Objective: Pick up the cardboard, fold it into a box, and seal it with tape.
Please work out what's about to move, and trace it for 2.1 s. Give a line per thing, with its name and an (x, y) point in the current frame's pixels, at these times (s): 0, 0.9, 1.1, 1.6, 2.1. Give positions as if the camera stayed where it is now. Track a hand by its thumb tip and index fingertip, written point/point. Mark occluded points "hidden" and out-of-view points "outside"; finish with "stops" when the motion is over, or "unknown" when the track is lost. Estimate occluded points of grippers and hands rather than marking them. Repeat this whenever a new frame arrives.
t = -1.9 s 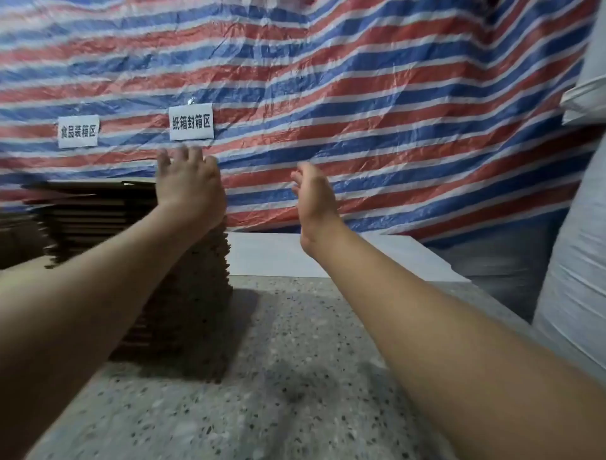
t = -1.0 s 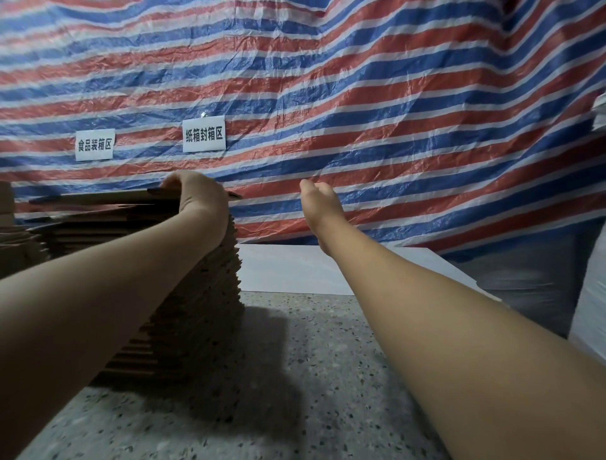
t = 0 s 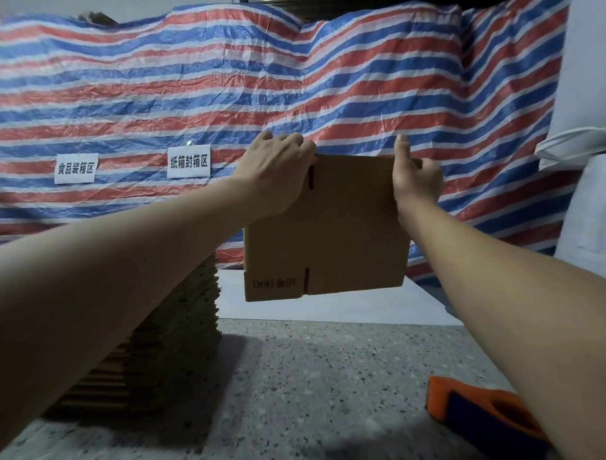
small brown cardboard box: (327, 226) (309, 332) (308, 343) (321, 324) (320, 334)
left hand: (310, 147)/(303, 153) (263, 274)/(252, 282) (263, 285)/(253, 292) (280, 268)/(271, 274) (266, 275)/(270, 294)
right hand: (403, 135)/(403, 160) (360, 271)/(362, 276) (358, 285)/(351, 287) (369, 272)/(360, 279) (366, 283)/(358, 286)

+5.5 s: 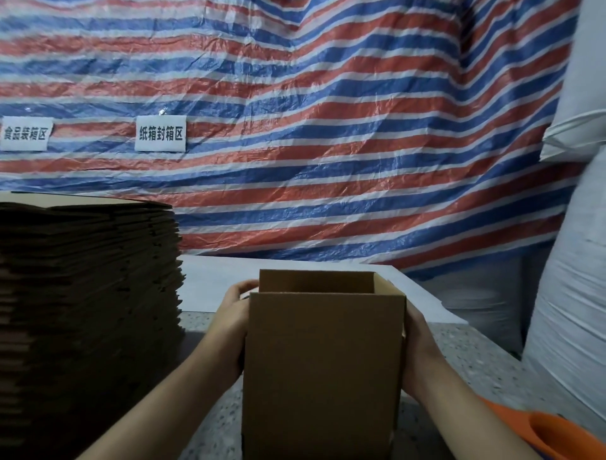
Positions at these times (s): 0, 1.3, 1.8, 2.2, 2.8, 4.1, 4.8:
small brown cardboard box: (324, 360) (320, 368) (323, 364) (330, 374) (329, 379) (337, 386) (334, 387)
orange and blue tape dispenser: (544, 436) (544, 436) (544, 436) (544, 436) (544, 436) (544, 436) (524, 458)
left hand: (273, 300)/(264, 281) (277, 278)/(295, 301) (273, 297)/(286, 301) (283, 297)/(264, 265) (282, 303)/(277, 310) (352, 338)/(355, 300) (349, 339)/(352, 304)
right hand: (397, 285)/(357, 297) (358, 303)/(349, 316) (356, 293)/(348, 294) (380, 278)/(347, 297) (366, 305)/(354, 312) (397, 293)/(398, 304) (479, 438)/(519, 454)

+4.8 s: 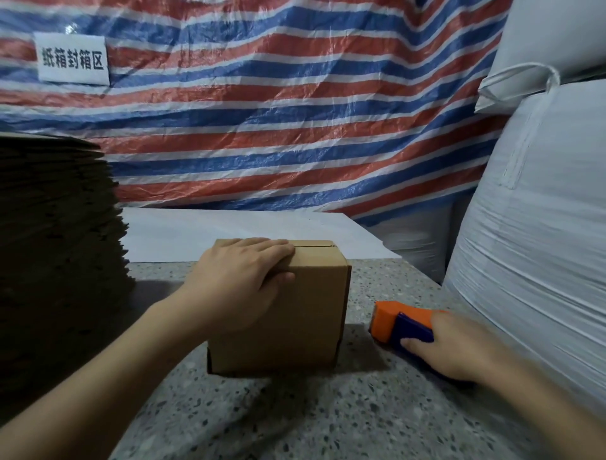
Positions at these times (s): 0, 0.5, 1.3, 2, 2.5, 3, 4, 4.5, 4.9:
orange and blue tape dispenser: (421, 337) (331, 166) (266, 183) (263, 185) (272, 188) (288, 186) (257, 194) (259, 194) (263, 196)
left hand: (295, 268)/(298, 240) (297, 268)/(299, 237) (228, 198)/(246, 212) (224, 213)/(243, 218) (226, 211)/(239, 223) (202, 214)/(215, 218) (200, 235)/(192, 261) (217, 252)/(219, 282) (219, 266)/(240, 302)
right hand: (398, 337)/(425, 344) (338, 124)/(332, 172) (267, 169)/(285, 191) (268, 171)/(286, 196) (279, 167)/(301, 196) (297, 182)/(316, 198) (258, 206)/(300, 213) (260, 209)/(299, 214) (260, 214)/(294, 218)

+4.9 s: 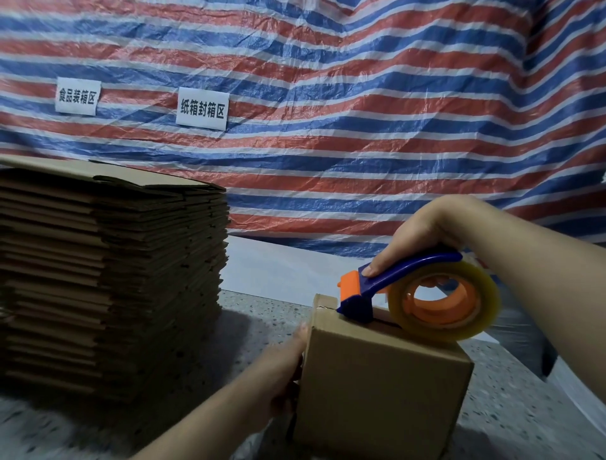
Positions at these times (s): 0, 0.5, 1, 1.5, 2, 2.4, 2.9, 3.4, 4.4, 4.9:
small brown cardboard box: (382, 379) (381, 386) (384, 387) (385, 388) (392, 386) (395, 386) (380, 385) (379, 385) (379, 385) (374, 385)
orange and blue tape dispenser: (426, 292) (419, 292) (422, 289) (482, 320) (503, 310) (525, 345) (559, 349) (524, 389) (545, 458) (545, 458)
left hand: (313, 322)/(325, 364) (328, 304)/(323, 282) (334, 308)/(340, 296) (336, 309)/(331, 296) (436, 362)/(388, 331) (467, 379)/(416, 316) (478, 379)/(447, 330) (478, 380)/(449, 340) (474, 376)/(451, 330) (471, 391)/(451, 325)
right hand: (368, 280)/(400, 289) (364, 278)/(396, 287) (376, 271)/(415, 283) (442, 306)/(475, 316) (482, 303)/(506, 309) (498, 329)/(528, 340) (536, 328)/(559, 342) (512, 400)/(552, 374) (458, 317)/(447, 347) (436, 348)/(418, 358)

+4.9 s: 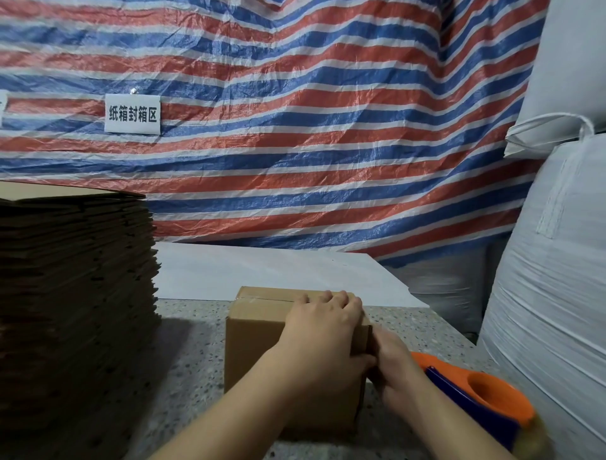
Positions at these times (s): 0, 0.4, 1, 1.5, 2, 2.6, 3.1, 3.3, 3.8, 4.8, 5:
small brown cardboard box: (296, 360) (298, 362) (299, 360) (269, 334) (252, 312) (238, 268) (242, 268) (245, 265) (220, 272) stops
small brown cardboard box with printed corner: (57, 192) (57, 192) (57, 192) (57, 192) (57, 192) (57, 192) (57, 192) (57, 192) (57, 192) outside outside
left hand: (374, 349)/(360, 295) (373, 299)/(347, 269) (238, 335)/(245, 308) (227, 306)/(228, 311) (208, 299)/(209, 302) (206, 256)/(210, 262) (211, 251)/(198, 258) (228, 246)/(213, 242) (205, 172)/(196, 175) (69, 225)/(62, 227) (54, 223)/(69, 219)
right hand: (354, 319)/(341, 330) (372, 346)/(359, 351) (342, 360)/(351, 325) (317, 317)/(302, 328) (288, 305)/(285, 314) (261, 263)/(264, 271) (265, 257)/(275, 269) (269, 248)/(280, 256) (264, 197)/(275, 207) (241, 169)/(261, 178) (233, 166)/(258, 172)

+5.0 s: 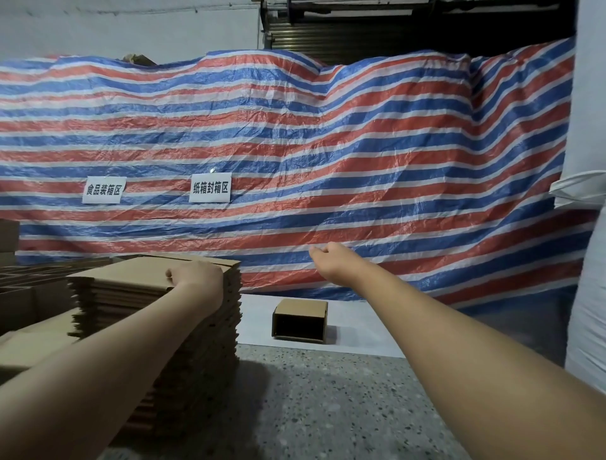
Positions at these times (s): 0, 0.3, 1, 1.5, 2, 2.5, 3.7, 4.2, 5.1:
small brown cardboard box with printed corner: (151, 272) (155, 257) (311, 229) (353, 251) (349, 323) (348, 374) (348, 371) (353, 388) (355, 387)
left hand: (200, 285)/(203, 282) (217, 263)/(209, 251) (289, 175)/(289, 169) (312, 194)/(290, 166) (302, 253)/(298, 269) (305, 294)/(302, 306) (299, 296)/(314, 305) (312, 307)/(327, 322) (318, 334)/(328, 347)
right hand: (310, 245)/(324, 245) (309, 246)/(325, 244) (403, 181)/(411, 197) (419, 179)/(404, 201) (397, 258)/(381, 270) (390, 308)/(378, 315) (393, 301)/(368, 299) (401, 312)/(373, 317) (400, 323)/(377, 328)

